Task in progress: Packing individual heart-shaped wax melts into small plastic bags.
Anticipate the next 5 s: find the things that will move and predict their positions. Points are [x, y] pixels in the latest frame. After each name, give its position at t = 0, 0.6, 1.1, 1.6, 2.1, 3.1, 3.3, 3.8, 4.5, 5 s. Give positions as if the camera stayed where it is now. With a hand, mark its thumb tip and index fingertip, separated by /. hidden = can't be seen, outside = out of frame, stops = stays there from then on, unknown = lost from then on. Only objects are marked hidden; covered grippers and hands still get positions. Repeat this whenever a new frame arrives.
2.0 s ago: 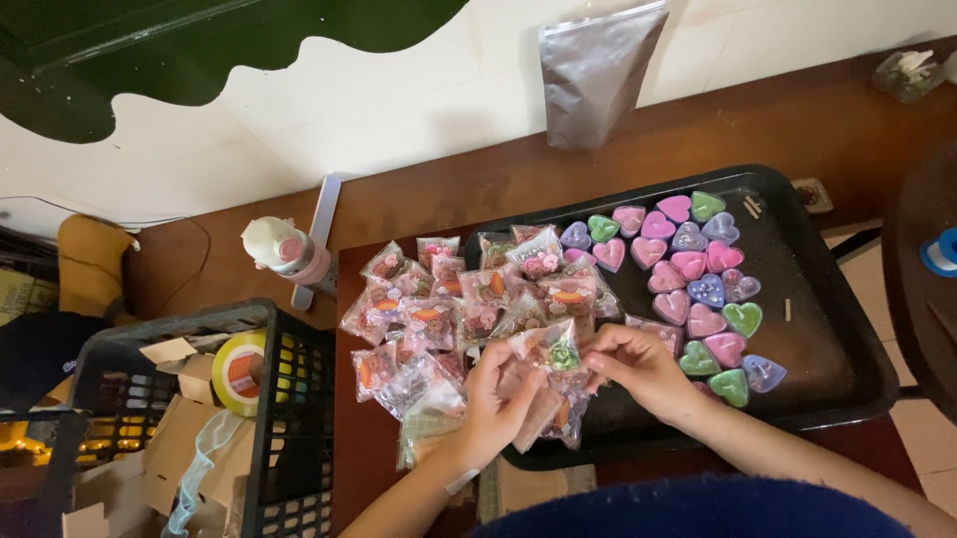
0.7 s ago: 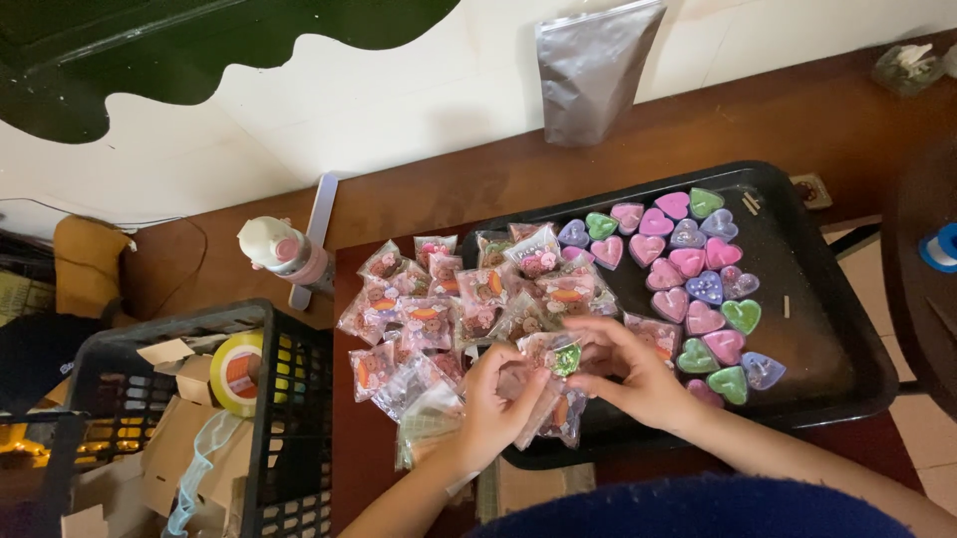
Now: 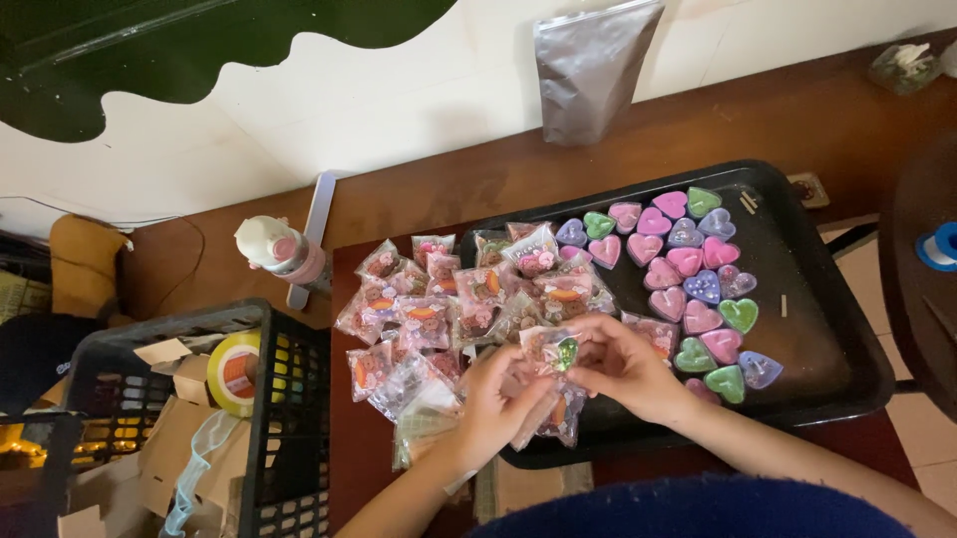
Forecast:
green heart wax melt in a small plastic bag: [556, 351] [551, 354] [554, 357] [560, 364] [568, 375] [577, 366] [575, 376] [568, 358] [566, 358] [571, 373]
stack of empty clear plastic bags: [534, 417] [531, 418] [532, 418] [534, 419] [538, 422] [553, 397] [549, 399] [555, 403] [548, 418] [550, 421]
left hand: [550, 381]/[535, 362] [544, 374]/[535, 358] [538, 370]/[528, 372] [543, 375]/[533, 350] [549, 376]/[543, 363] [571, 386]/[544, 356] [570, 379]/[556, 368] [551, 371]/[537, 357] [554, 372]/[539, 352] [556, 378]/[545, 366]
right hand: [573, 376]/[563, 331] [581, 361]/[571, 332] [577, 379]/[569, 334] [575, 387]/[571, 343] [586, 368]/[570, 351] [596, 353]/[585, 327] [592, 364]/[578, 326] [592, 368]/[581, 321] [587, 371]/[583, 334] [590, 369]/[574, 342]

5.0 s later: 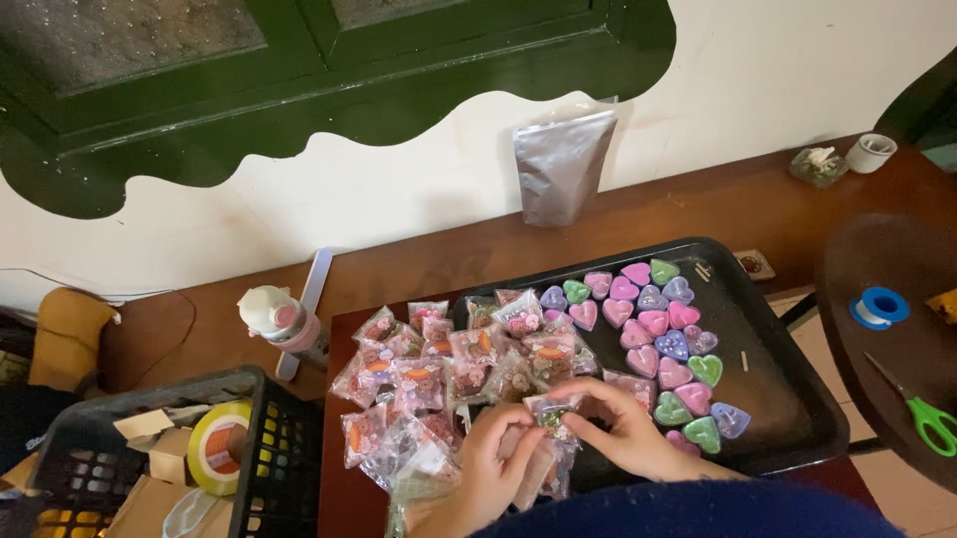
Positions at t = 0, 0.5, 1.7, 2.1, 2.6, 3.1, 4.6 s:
green heart wax melt in a small plastic bag: [553, 415] [557, 407] [596, 370] [626, 411] [621, 436] stops
stack of empty clear plastic bags: [534, 474] [535, 477] [485, 435] [486, 434] [485, 434] [500, 425] [551, 445]
left hand: [538, 431]/[527, 419] [540, 427]/[524, 406] [552, 440]/[542, 429] [574, 462]/[565, 455] [570, 456]/[561, 453] [530, 531]/[529, 478] [581, 446]/[575, 446]
right hand: [569, 422]/[553, 396] [557, 445]/[551, 392] [587, 396]/[590, 330] [627, 412]/[606, 387] [612, 406]/[596, 369] [553, 504]/[524, 479] [601, 318]/[601, 318]

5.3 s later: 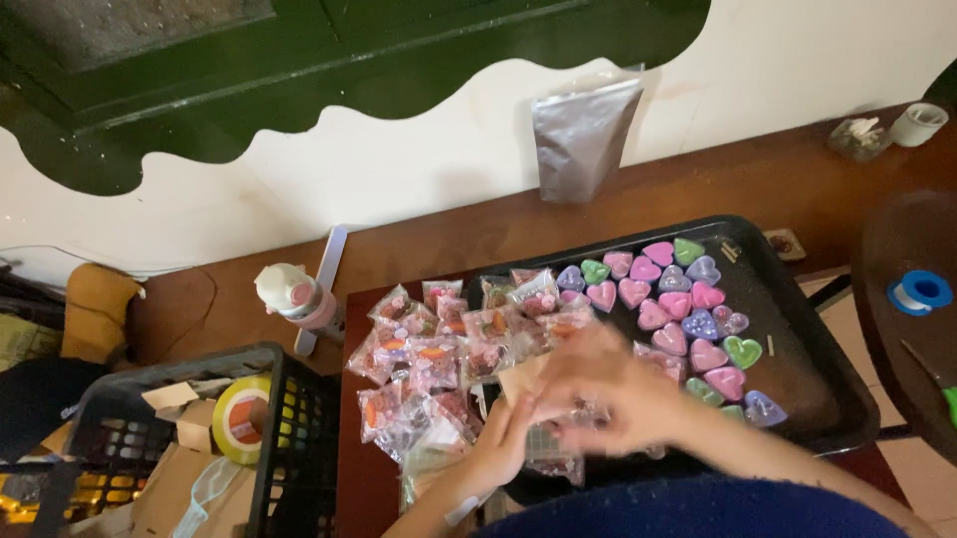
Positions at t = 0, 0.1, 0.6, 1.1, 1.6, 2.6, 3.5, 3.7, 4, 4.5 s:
pink heart wax melt: [601, 296] [602, 298] [607, 307] [612, 367] [568, 378] [542, 375] [528, 381] [541, 383] [528, 388] [539, 394]
left hand: [531, 397]/[570, 407] [540, 397]/[565, 401] [542, 406]/[564, 406] [544, 404]/[562, 415] [535, 399]/[541, 394] [544, 401]/[531, 397] [537, 396]/[529, 371] [543, 403]/[536, 374] stops
right hand: [557, 443]/[547, 417] [586, 340]/[581, 312] [608, 323]/[612, 293] [621, 397]/[591, 360] [568, 404]/[562, 371] [555, 395]/[550, 360] [555, 396]/[532, 379] [556, 398]/[542, 378] [553, 407]/[549, 387] [561, 394]/[563, 367]

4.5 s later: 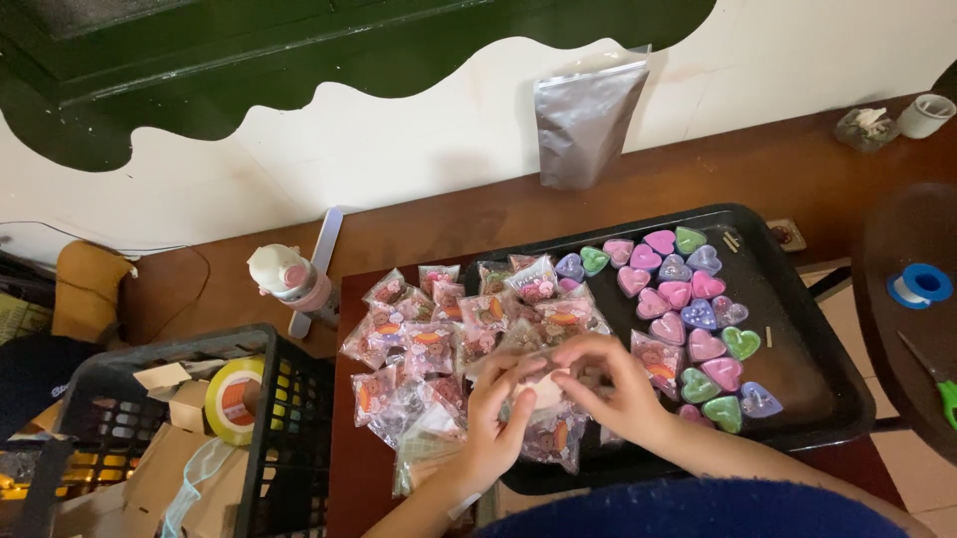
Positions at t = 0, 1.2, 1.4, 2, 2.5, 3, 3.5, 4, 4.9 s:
stack of empty clear plastic bags: [540, 415] [537, 423] [536, 423] [537, 423] [532, 419] [521, 434] [522, 418] [526, 418] [530, 423]
pink heart wax melt: [538, 386] [549, 394] [550, 389] [549, 379] [551, 362] [550, 404] [530, 375] [532, 366] [528, 365]
small printed plastic bag: [538, 390] [549, 394] [550, 389] [549, 378] [551, 359] [550, 404] [528, 369] [531, 360] [525, 359]
left hand: [532, 390]/[539, 365] [513, 381]/[528, 369] [513, 382]/[532, 369] [528, 392]/[504, 346] [522, 386]/[510, 373] [545, 412]/[524, 355] [514, 382]/[502, 369] [524, 389]/[511, 370] [521, 390]/[524, 385]
right hand: [560, 385]/[563, 357] [566, 374]/[554, 365] [566, 372]/[557, 362] [571, 362]/[575, 356] [578, 346]/[590, 343] [548, 390]/[557, 379] [547, 382]/[540, 350] [546, 386]/[543, 334] [552, 378]/[554, 367]

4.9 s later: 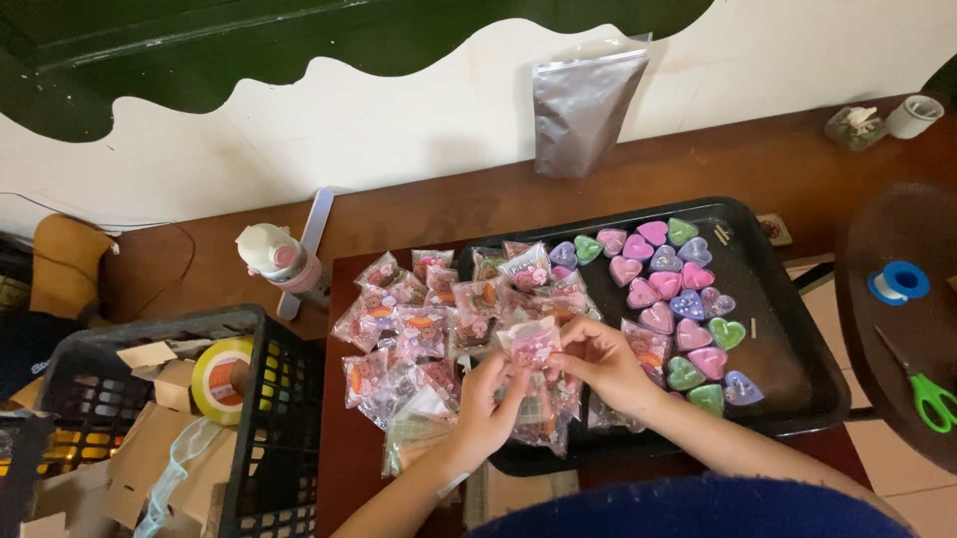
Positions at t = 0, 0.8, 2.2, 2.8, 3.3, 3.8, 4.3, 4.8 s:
pink heart wax melt: [532, 348] [532, 342] [546, 353] [534, 345] [539, 355] [544, 364] [543, 359] [532, 350]
small printed plastic bag: [529, 342] [531, 338] [544, 349] [534, 341] [539, 350] [544, 359] [543, 355] [533, 347]
left hand: [526, 372]/[529, 367] [520, 364]/[515, 361] [532, 376]/[538, 349] [513, 366]/[503, 333] [520, 368]/[518, 345] [551, 391]/[538, 348] [548, 389]/[518, 341] [519, 369]/[505, 353]
right hand: [554, 361]/[557, 351] [560, 349]/[555, 338] [561, 353]/[547, 329] [556, 358]/[548, 329] [561, 355]/[546, 335] [557, 357]/[552, 343] [565, 343]/[571, 341] [558, 353]/[561, 349]

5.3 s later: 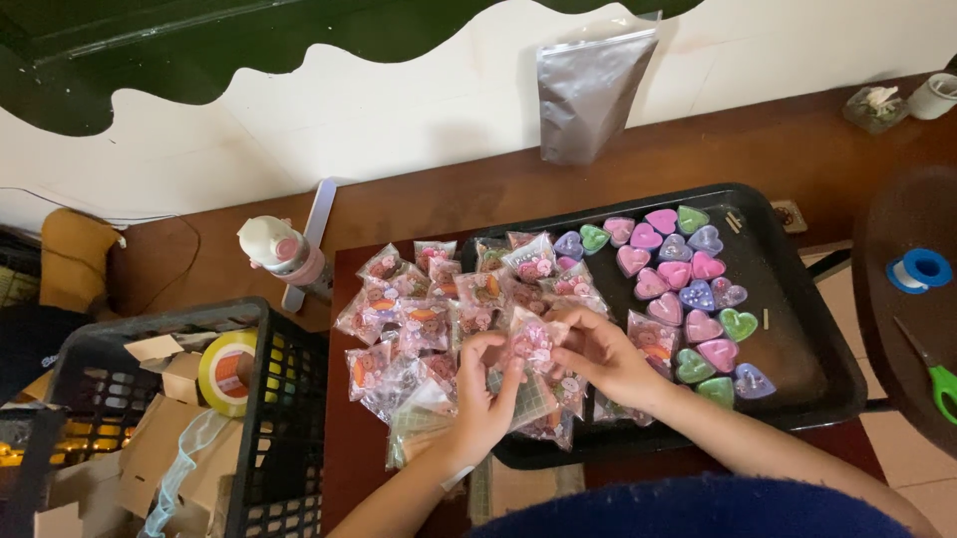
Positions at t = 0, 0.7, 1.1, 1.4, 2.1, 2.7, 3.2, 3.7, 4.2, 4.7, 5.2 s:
stack of empty clear plastic bags: [532, 399] [530, 403] [532, 404] [534, 404] [534, 404] [534, 407] [501, 364] [512, 378] [518, 355] [522, 366] [502, 369]
pink heart wax melt: [532, 344] [535, 344] [536, 342] [545, 344] [550, 343] [548, 356] [611, 272] [621, 292] stops
small printed plastic bag: [534, 339] [535, 340] [536, 339] [545, 339] [548, 338] [545, 353] [609, 270] [620, 290] stops
small printed plastic bag: hidden hidden hidden hidden hidden hidden hidden hidden [527, 352] [562, 345] [539, 339]
left hand: [518, 360]/[506, 340] [518, 361]/[509, 355] [520, 357]/[513, 350] [524, 361]/[517, 350] [522, 358]/[519, 341] [518, 352]/[517, 357] [563, 384]/[556, 379] [488, 420]/[500, 352] [563, 428]/[557, 414] [588, 431]/[576, 417] [519, 380]/[568, 366]
right hand: [555, 354]/[555, 337] [558, 354]/[552, 340] [556, 356]/[552, 331] [565, 339]/[551, 321] [556, 370]/[545, 320] [563, 359]/[542, 329] [630, 265]/[628, 250] [537, 425]/[527, 401] [552, 387]/[541, 372] [580, 318]/[569, 313] [581, 335]/[563, 336]

